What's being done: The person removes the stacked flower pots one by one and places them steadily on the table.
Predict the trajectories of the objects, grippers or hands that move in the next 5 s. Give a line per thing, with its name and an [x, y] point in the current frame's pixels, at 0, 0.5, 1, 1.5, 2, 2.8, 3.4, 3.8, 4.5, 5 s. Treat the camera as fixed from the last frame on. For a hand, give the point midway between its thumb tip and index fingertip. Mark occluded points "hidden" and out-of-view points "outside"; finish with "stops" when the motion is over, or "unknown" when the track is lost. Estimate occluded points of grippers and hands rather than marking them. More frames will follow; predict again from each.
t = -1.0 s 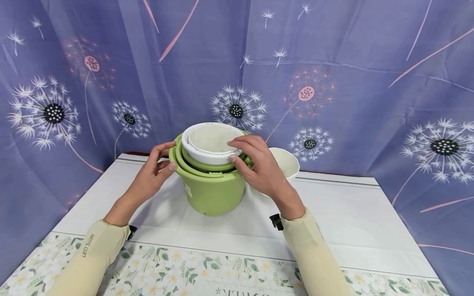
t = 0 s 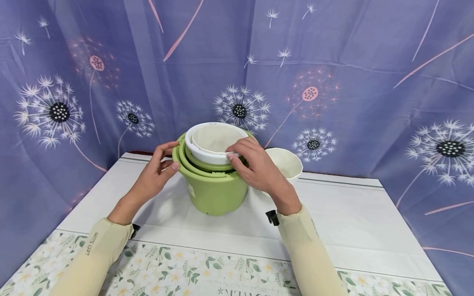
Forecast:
cream faceted flower pot: [219, 139] [219, 139] [219, 139] [220, 138] [221, 134] [222, 134] [222, 131] [223, 130] [225, 128] [226, 125]

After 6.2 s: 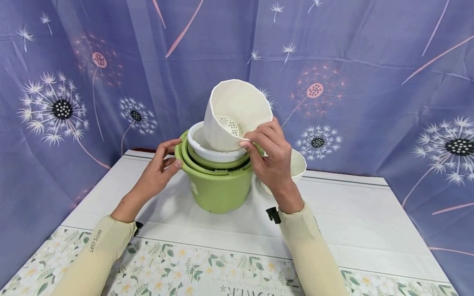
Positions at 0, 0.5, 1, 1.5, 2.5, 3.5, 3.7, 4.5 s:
cream faceted flower pot: [237, 116] [241, 112] [248, 108] [255, 107] [280, 108] [304, 118] [307, 121] [323, 130]
right hand: [244, 142] [249, 140] [255, 140] [263, 140] [286, 144] [308, 153] [313, 155] [326, 160]

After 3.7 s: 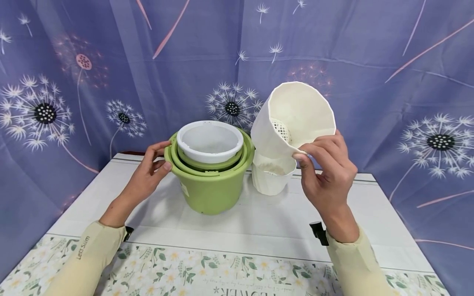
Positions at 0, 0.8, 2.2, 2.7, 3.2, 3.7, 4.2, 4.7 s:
cream faceted flower pot: [293, 121] [308, 129] [331, 143] [333, 147] [333, 152] [329, 158] [324, 162] [320, 167]
right hand: [299, 154] [312, 158] [335, 160] [337, 161] [337, 163] [332, 166] [326, 169] [322, 172]

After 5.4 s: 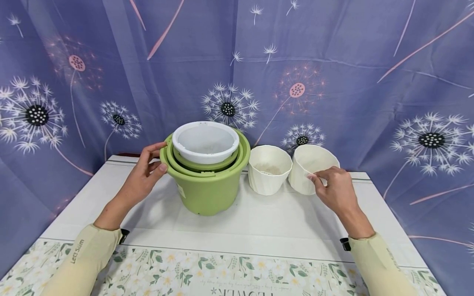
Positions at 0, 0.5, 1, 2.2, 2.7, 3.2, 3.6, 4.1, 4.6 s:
right hand: [313, 175] [312, 176] [310, 176] [310, 176] [310, 176] [312, 172] [311, 170] [308, 167] [304, 166]

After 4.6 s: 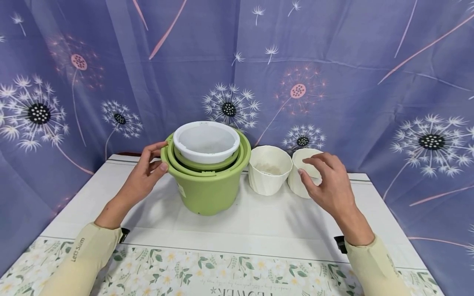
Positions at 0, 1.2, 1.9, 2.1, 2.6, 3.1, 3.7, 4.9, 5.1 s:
right hand: [305, 166] [292, 161] [283, 159] [280, 158] [273, 156] [265, 154] [255, 152] [231, 151] [227, 151]

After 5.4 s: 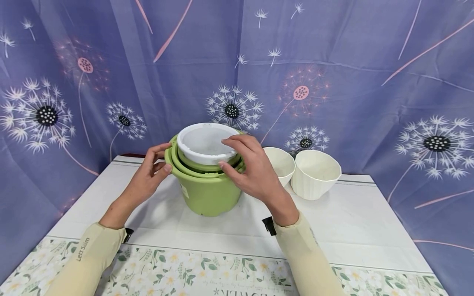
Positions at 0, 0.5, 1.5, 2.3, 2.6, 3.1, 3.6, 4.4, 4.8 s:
right hand: [224, 153] [216, 154] [217, 161] [217, 162] [217, 162] [216, 160] [216, 158] [216, 152] [217, 151]

